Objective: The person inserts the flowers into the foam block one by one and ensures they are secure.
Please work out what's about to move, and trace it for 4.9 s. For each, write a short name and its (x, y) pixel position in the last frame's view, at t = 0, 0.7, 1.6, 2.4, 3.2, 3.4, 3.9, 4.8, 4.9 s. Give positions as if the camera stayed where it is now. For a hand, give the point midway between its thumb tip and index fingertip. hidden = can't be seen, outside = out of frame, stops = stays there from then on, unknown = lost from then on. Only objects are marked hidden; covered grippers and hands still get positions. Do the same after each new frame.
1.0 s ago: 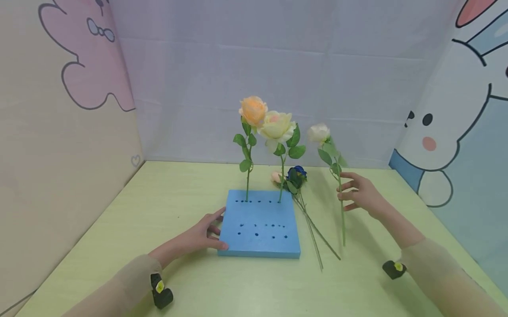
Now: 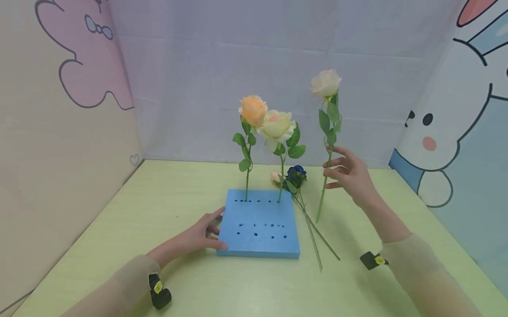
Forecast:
large pale pink rose: (330, 134) (329, 118) (293, 134) (266, 142) (254, 148) (251, 149) (249, 153) (246, 158) (246, 159)
right hand: (325, 157) (314, 152) (277, 172) (251, 178) (241, 182) (239, 183) (237, 187) (236, 195) (236, 195)

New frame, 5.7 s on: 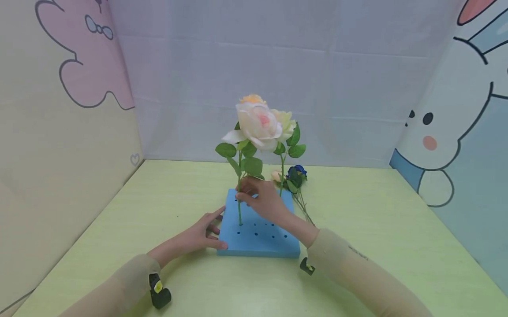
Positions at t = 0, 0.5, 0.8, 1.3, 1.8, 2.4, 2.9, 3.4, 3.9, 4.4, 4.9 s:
right hand: (235, 195) (235, 195) (237, 195) (258, 195) (290, 189) (305, 192) (304, 198) (301, 202) (301, 204) (302, 204) (306, 202)

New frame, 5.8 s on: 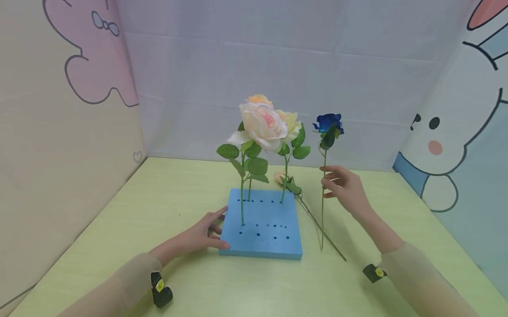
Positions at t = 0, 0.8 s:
dark blue rose: (324, 172) (306, 156)
right hand: (319, 175) (301, 172)

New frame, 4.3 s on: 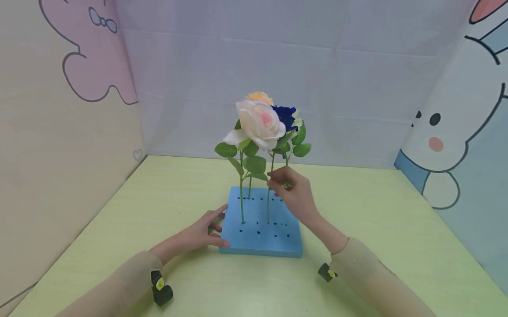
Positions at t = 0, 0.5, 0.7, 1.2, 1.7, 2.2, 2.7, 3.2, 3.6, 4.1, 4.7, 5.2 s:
right hand: (267, 180) (266, 180) (266, 180) (266, 179) (271, 181) (287, 182) (298, 187) (304, 192) (305, 196) (306, 202) (307, 209) (307, 211)

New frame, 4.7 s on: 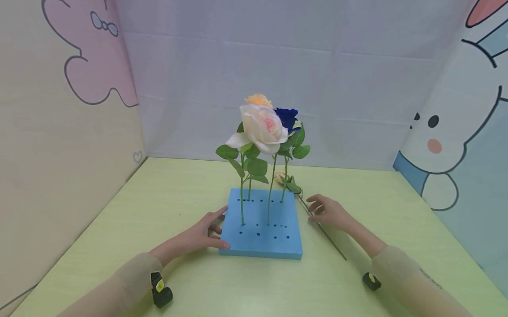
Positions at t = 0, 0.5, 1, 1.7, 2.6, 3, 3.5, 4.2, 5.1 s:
small peach rosebud: (310, 210) (310, 210) (309, 210) (308, 199) (313, 182) (319, 171) (326, 153) (305, 159) (294, 161)
right hand: (307, 210) (306, 212) (306, 213) (307, 205) (312, 196) (316, 187) (320, 178) (299, 185) (286, 185)

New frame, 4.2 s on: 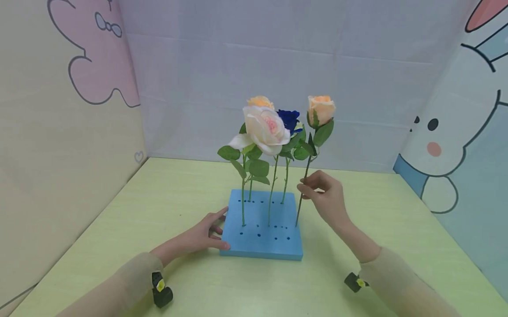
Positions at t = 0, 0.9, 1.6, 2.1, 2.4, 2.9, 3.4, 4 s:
small peach rosebud: (309, 159) (297, 162) (295, 163) (295, 166) (295, 166) (294, 168) stops
right hand: (300, 186) (287, 186) (285, 190) (285, 191) (284, 192) (284, 195) stops

